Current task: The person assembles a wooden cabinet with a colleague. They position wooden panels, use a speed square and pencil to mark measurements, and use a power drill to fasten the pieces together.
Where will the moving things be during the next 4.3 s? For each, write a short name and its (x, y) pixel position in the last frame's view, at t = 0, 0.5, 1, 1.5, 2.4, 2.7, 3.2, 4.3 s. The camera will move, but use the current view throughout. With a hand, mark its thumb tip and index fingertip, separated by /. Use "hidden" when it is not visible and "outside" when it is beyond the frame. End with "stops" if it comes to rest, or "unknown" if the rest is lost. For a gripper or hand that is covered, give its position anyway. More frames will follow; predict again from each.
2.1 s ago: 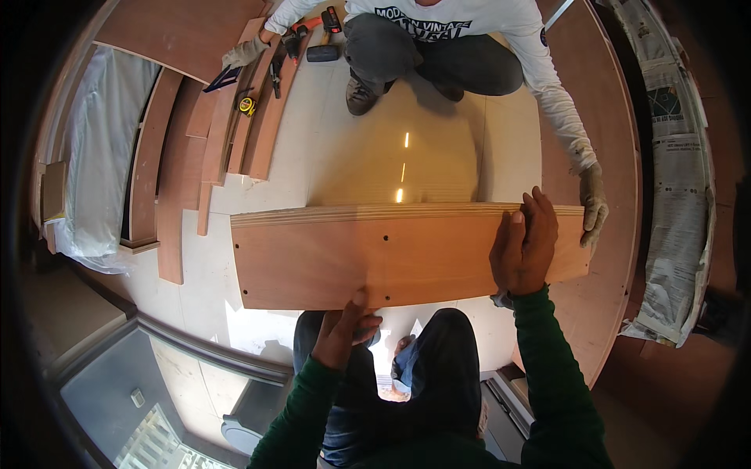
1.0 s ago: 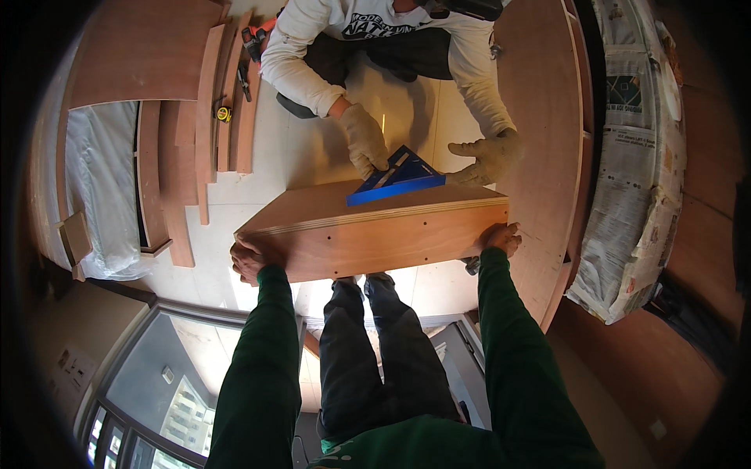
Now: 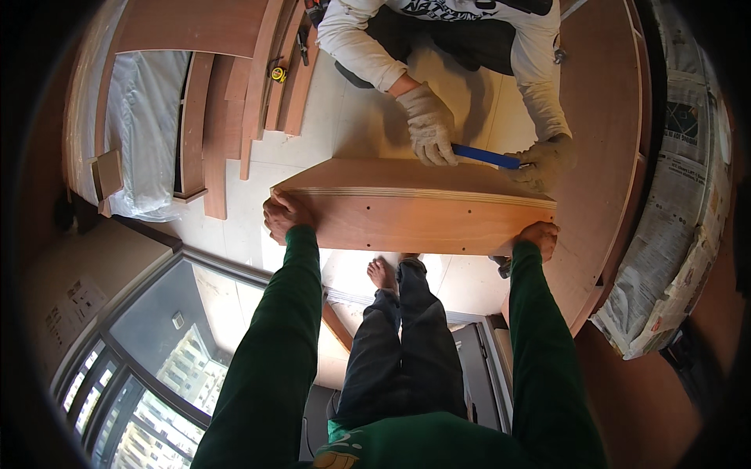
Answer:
plywood cabinet assembly: (411, 213) (413, 207) (415, 209) (408, 214) (405, 212) (416, 203) (412, 192) (407, 205)
left hand: (276, 189)/(275, 201) (276, 186)/(274, 199) (276, 186)/(273, 198) (274, 187)/(273, 198) (283, 191)/(281, 206) (290, 190)/(287, 203) (267, 190)/(270, 193) (120, 177)/(121, 178)
right hand: (557, 225)/(545, 230) (541, 220)/(555, 225) (551, 220)/(553, 228) (540, 220)/(556, 225) (563, 228)/(559, 233) (260, 316)/(254, 285) (192, 282)/(194, 261) (262, 265)/(275, 260)

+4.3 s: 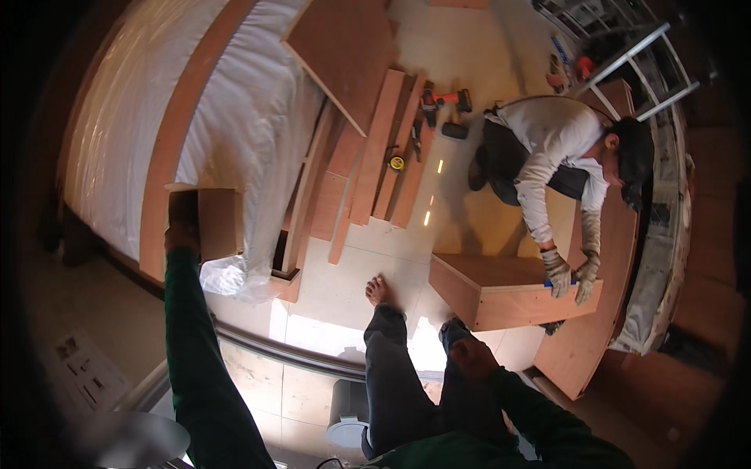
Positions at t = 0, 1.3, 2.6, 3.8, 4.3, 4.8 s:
blue speed square: (554, 283) (558, 283) (554, 305) (560, 301) stops
left hand: (194, 224)/(190, 225) (550, 290)/(550, 278) (546, 332)/(549, 324) (544, 322)/(566, 285) stops
right hand: (455, 353)/(459, 347) (575, 339)/(567, 340) (553, 327)/(546, 331) (549, 318)/(542, 321) stops

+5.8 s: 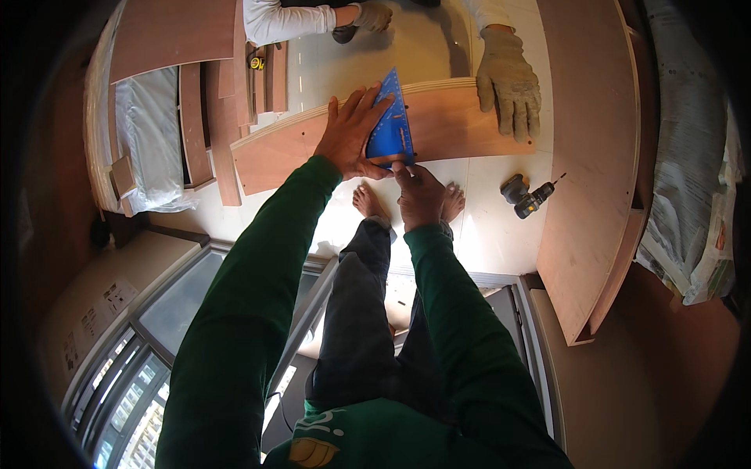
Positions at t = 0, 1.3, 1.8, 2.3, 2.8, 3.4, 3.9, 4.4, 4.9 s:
blue speed square: (390, 125) (400, 126) (404, 127) (404, 127) (404, 126) (371, 137) (309, 150) stops
short yellow pencil: (408, 171) (417, 95) (427, 89) (420, 92) (421, 97) (453, 174) (413, 182) (379, 185) (385, 189)
left hand: (382, 180)/(391, 99) (389, 175)/(400, 100) (392, 174)/(400, 101) (390, 175)/(401, 100) (392, 174)/(403, 100) (364, 182)/(367, 115) (309, 191)/(291, 154) (318, 192)/(300, 122) (321, 188)/(299, 119)
right hand: (396, 166)/(400, 171) (416, 98)/(421, 97) (423, 95)/(429, 91) (418, 98)/(423, 94) (417, 103)/(423, 100) (453, 177)/(458, 175) (414, 188)/(420, 185) (379, 193)/(385, 188) (384, 196)/(390, 192)

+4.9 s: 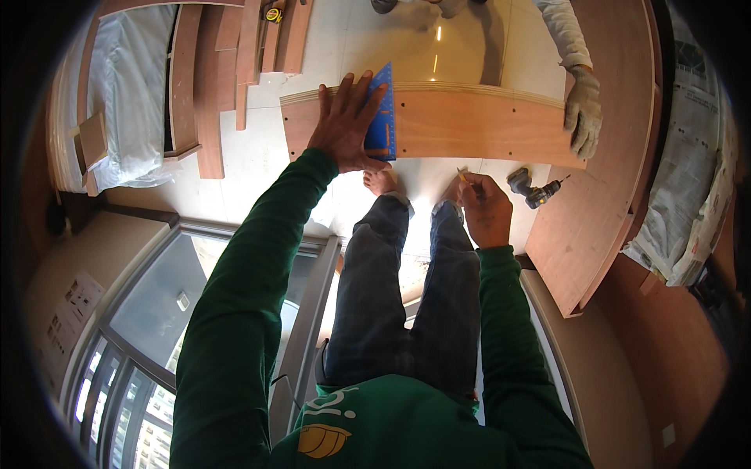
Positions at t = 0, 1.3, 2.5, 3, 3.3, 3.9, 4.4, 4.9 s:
blue speed square: (381, 117) (389, 117) (389, 122) (391, 120) (392, 120) (386, 121) (381, 101) (380, 98)
short yellow pencil: (464, 177) (451, 160) (410, 113) (415, 106) (408, 111) (450, 144) (480, 97) (488, 85)
left hand: (384, 165)/(383, 86) (392, 167)/(391, 87) (390, 167)/(394, 93) (390, 170)/(395, 94) (390, 169)/(395, 95) (389, 171)/(390, 96) (379, 147)/(384, 72) (392, 109)/(394, 95)
right hand: (465, 184)/(466, 181) (454, 169)/(454, 164) (411, 114)/(418, 115) (413, 105)/(420, 109) (408, 110)/(416, 112) (447, 149)/(452, 141) (483, 106)/(482, 97) (491, 92)/(490, 86)

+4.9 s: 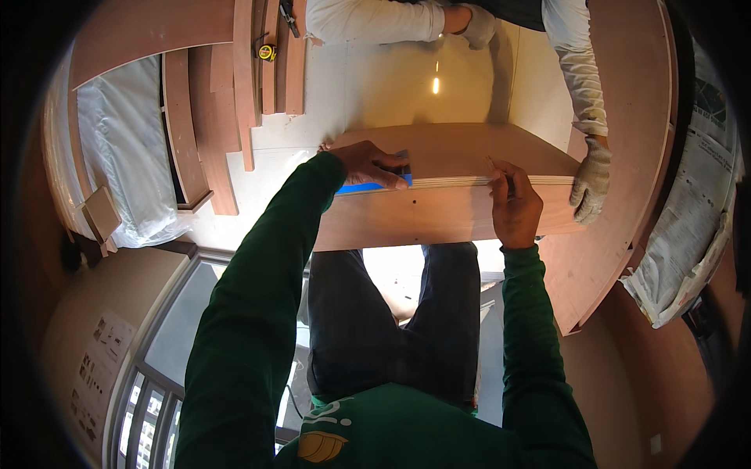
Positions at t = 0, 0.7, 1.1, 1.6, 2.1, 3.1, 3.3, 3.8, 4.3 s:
short yellow pencil: (495, 165) (487, 161) (485, 171) (428, 141) (415, 141) (417, 165) (416, 157) (410, 137) (546, 173)
right hand: (498, 174)/(497, 165) (492, 167)/(488, 163) (487, 168)/(486, 167) (424, 143)/(427, 147) (412, 143)/(414, 145) (418, 167)/(421, 168) (414, 158)/(422, 162) (407, 138)/(413, 140) (555, 176)/(550, 173)

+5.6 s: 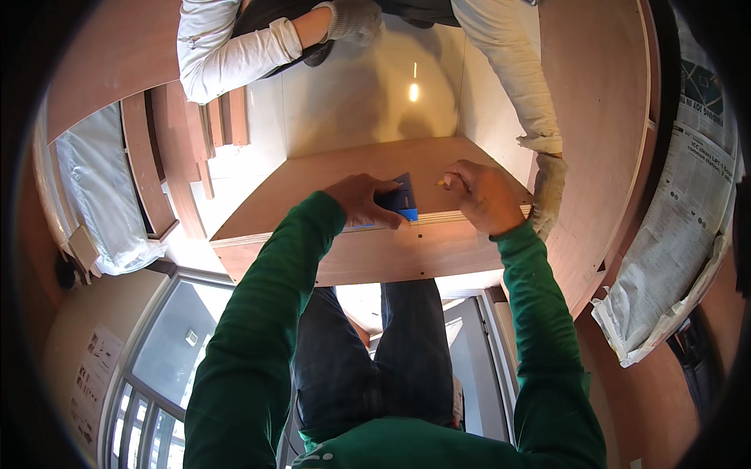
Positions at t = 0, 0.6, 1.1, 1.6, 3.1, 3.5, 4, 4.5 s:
blue speed square: (398, 199) (400, 201) (399, 200) (401, 201) (403, 202) (405, 201) (402, 201) (342, 203)
short yellow pencil: (444, 182) (431, 172) (429, 172) (429, 173) (422, 187) (416, 159) (456, 209) (526, 235)
left hand: (397, 234)/(393, 192) (397, 235)/(394, 191) (404, 235)/(396, 191) (403, 234)/(396, 191) (403, 230)/(395, 191) (405, 230)/(395, 191) (403, 229)/(395, 188) (348, 228)/(343, 192)
right hand: (451, 180)/(449, 178) (434, 167)/(435, 168) (431, 168)/(431, 168) (434, 169)/(433, 170) (427, 191)/(429, 190) (416, 164)/(417, 163) (475, 201)/(469, 201) (538, 248)/(533, 235)

